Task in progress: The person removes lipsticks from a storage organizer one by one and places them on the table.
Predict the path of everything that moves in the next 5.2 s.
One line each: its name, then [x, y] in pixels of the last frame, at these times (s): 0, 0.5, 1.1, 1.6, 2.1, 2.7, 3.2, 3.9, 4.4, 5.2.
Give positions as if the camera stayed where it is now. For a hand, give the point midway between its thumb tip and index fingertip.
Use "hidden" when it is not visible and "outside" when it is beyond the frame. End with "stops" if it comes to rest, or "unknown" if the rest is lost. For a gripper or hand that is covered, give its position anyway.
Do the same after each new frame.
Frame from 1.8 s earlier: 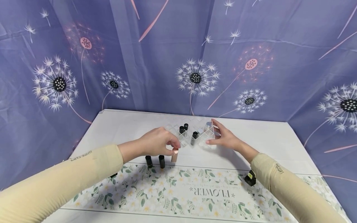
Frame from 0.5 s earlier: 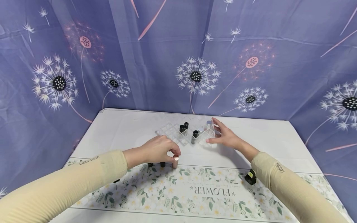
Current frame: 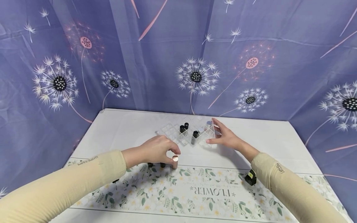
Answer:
black lipstick: [182, 130] [182, 130] [182, 130] [182, 130] [182, 130] [182, 130] [182, 130] [182, 129] [182, 126] [185, 138]
left hand: [180, 160] [179, 152] [182, 131] [181, 125] [184, 126] [186, 128] [186, 128] [185, 127] [185, 122] [188, 134]

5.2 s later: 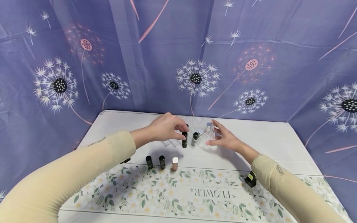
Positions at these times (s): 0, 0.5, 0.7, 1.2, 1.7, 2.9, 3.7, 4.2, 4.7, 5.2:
black lipstick: [185, 139] [187, 152] [188, 156] [189, 161] [188, 163] stops
left hand: [188, 136] [191, 149] [192, 153] [193, 160] [193, 162] [192, 163] [190, 141] [187, 128] [187, 125] [188, 124]

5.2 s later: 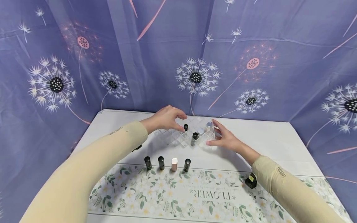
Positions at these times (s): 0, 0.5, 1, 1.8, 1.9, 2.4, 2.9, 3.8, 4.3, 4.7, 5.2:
black lipstick with gold band: [186, 128] [186, 128] [186, 128] [185, 128] [186, 128] [186, 127] [186, 125] [189, 129] [195, 141] [198, 151] [200, 161]
left hand: [187, 124] [189, 125] [189, 126] [189, 128] [189, 128] [189, 126] [190, 122] [192, 125] [198, 137] [202, 149] [206, 159]

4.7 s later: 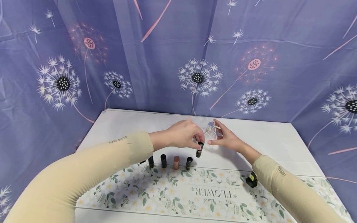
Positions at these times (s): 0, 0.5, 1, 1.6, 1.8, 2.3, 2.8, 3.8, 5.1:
black lipstick with gold band: [200, 149] [202, 159] [202, 162] stops
left hand: [204, 147] [208, 157] [207, 161] [208, 163] [208, 163] [208, 162] [199, 142] [172, 117] [169, 127]

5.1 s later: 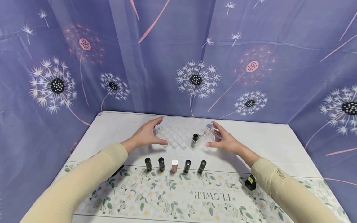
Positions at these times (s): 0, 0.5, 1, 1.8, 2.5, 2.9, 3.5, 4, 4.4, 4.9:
black lipstick: [195, 140] [195, 140] [195, 140] [195, 140] [195, 140] [195, 140] [194, 139] [194, 138] [195, 135] [201, 136]

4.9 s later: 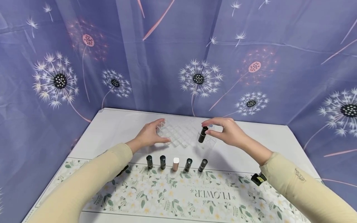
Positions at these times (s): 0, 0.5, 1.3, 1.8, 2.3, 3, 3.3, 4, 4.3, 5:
black lipstick: [203, 134] [210, 140] [215, 156] [213, 163] [212, 165] stops
right hand: [205, 128] [214, 135] [219, 152] [218, 159] [216, 162] [216, 162] [216, 162] [217, 163] [218, 162] [221, 160]

